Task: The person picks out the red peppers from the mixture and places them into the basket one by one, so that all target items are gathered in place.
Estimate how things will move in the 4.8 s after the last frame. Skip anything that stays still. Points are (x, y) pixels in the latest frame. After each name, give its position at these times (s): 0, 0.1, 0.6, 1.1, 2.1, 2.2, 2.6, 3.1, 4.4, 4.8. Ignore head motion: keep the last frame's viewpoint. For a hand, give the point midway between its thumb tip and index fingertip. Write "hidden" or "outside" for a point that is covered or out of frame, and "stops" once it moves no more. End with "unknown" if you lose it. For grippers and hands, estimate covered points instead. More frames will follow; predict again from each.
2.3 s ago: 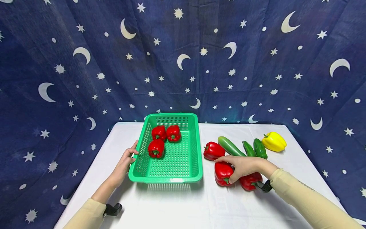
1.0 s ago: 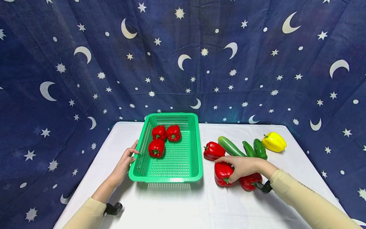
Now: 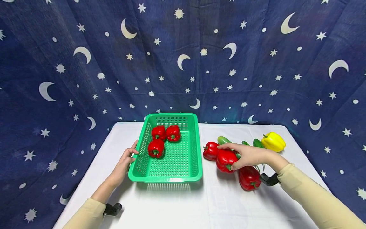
red bell pepper: (227, 161) (227, 159) (227, 155) (225, 150) (213, 143) (212, 142) (205, 139) (196, 139) (181, 139) (177, 140)
right hand: (227, 159) (227, 158) (227, 154) (225, 150) (214, 141) (212, 141) (205, 137) (196, 138) (180, 137) (176, 139)

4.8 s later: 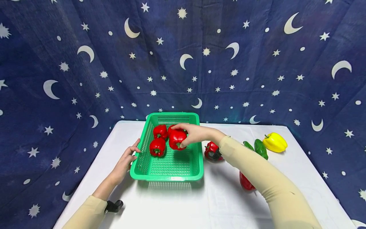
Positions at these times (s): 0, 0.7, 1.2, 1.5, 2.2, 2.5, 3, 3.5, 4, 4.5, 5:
red bell pepper: (178, 139) (173, 143) (173, 147) stops
right hand: (177, 138) (172, 142) (171, 146) (170, 147) (170, 147) (171, 147) (172, 146) (173, 145) (176, 139) (192, 130) (207, 130)

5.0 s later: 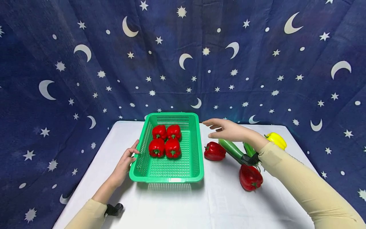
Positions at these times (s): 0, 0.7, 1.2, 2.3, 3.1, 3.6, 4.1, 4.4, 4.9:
right hand: (207, 131) (233, 148) (247, 161) (257, 175) (255, 177) (251, 178) stops

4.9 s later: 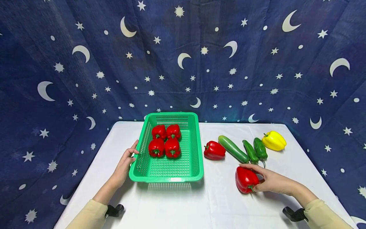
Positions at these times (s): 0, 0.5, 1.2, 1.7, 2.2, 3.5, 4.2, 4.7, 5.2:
red bell pepper: (246, 179) (247, 180) (247, 179) (247, 177) (246, 167) (217, 152) (198, 149) (189, 150) (181, 149)
right hand: (250, 179) (249, 179) (249, 178) (249, 175) (248, 165) (219, 150) (199, 147) (189, 147) (181, 147)

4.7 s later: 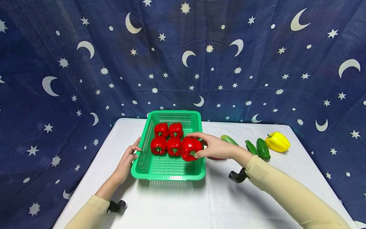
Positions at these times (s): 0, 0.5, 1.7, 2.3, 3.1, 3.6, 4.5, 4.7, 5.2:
red bell pepper: (192, 149) (183, 148) (169, 150) (162, 156) (160, 163) (158, 163) stops
right hand: (192, 146) (183, 146) (169, 148) (164, 154) (159, 162) stops

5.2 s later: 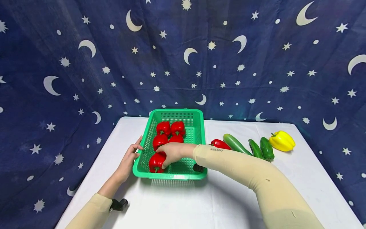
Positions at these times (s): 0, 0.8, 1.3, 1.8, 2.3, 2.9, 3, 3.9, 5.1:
red bell pepper: (220, 146) (220, 146) (220, 146) (220, 146) (220, 146) (220, 146) (220, 146) (218, 152) (219, 154)
right hand: (160, 161) (164, 156) (166, 153) (177, 142) (198, 131) (218, 135) (218, 137) (216, 145) (218, 147)

